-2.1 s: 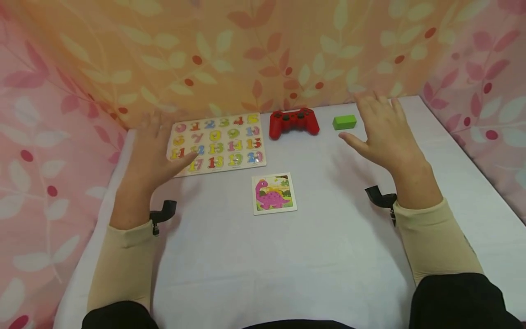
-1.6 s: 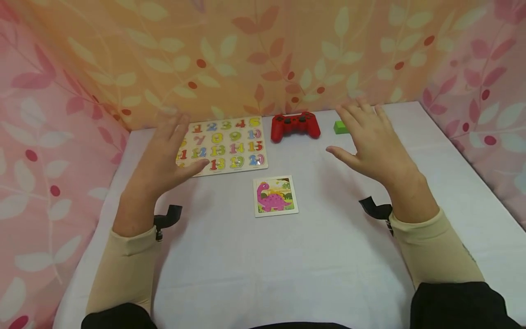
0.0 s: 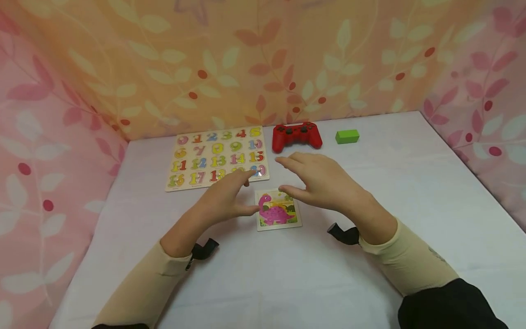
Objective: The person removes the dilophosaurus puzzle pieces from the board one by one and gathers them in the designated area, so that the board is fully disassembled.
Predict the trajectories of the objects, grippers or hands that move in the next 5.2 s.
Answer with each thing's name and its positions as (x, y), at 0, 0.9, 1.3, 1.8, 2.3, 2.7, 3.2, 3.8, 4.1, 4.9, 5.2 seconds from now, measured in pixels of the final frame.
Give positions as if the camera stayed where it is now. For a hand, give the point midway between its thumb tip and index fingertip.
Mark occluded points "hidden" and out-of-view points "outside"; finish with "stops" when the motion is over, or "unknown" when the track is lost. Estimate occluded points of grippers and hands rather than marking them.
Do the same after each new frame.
puzzle piece with pink dinosaur head: (265, 198) (265, 198) (265, 198) (265, 198) (264, 198) (263, 198) (266, 196) (269, 187) (269, 187) (281, 171) (290, 163)
left hand: (257, 191) (259, 210) stops
right hand: (278, 177) (263, 200) (261, 201) (263, 201) (263, 199) (259, 199) (263, 198) (265, 193) (266, 194) (278, 176) (287, 168)

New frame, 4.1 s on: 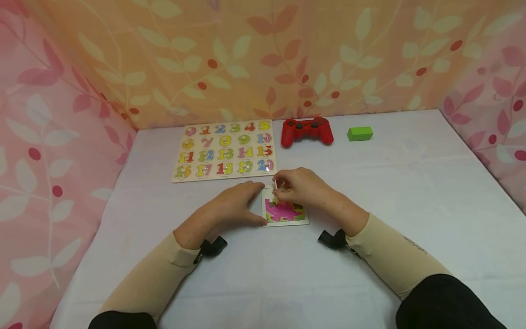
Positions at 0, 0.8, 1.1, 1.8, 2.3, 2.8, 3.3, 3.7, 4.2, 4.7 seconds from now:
puzzle piece with pink dinosaur head: (277, 184) (290, 168) (300, 160) (320, 169) (317, 180) stops
right hand: (273, 191) (287, 173) (297, 165) (315, 173) (315, 183) (317, 178) (314, 160) (291, 173) (275, 194) (274, 198)

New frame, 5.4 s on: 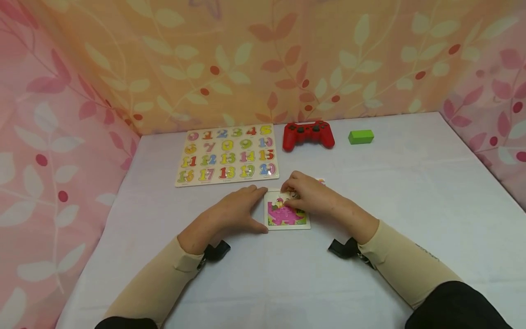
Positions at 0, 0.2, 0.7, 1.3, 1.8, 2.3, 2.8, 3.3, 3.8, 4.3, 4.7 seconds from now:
pale puzzle piece with pink tab: (285, 196) (288, 196) (289, 196) (296, 189) (321, 174) (339, 169) (341, 177) (332, 181) stops
right hand: (282, 200) (286, 200) (288, 201) (302, 193) (327, 177) (345, 172) (345, 179) (336, 184) (331, 181) (327, 183) (327, 183)

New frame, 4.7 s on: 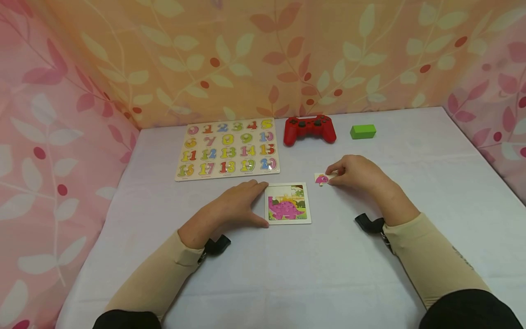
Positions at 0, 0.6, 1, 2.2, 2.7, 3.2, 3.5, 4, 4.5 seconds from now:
puzzle piece with green foliage: (297, 190) (297, 190) (297, 190) (297, 190) (297, 191) (298, 191) (298, 191) (297, 186) (319, 165)
right hand: (328, 179) (326, 184) (326, 176) (316, 160) (283, 194) (292, 200) (292, 199) (294, 188) (314, 169)

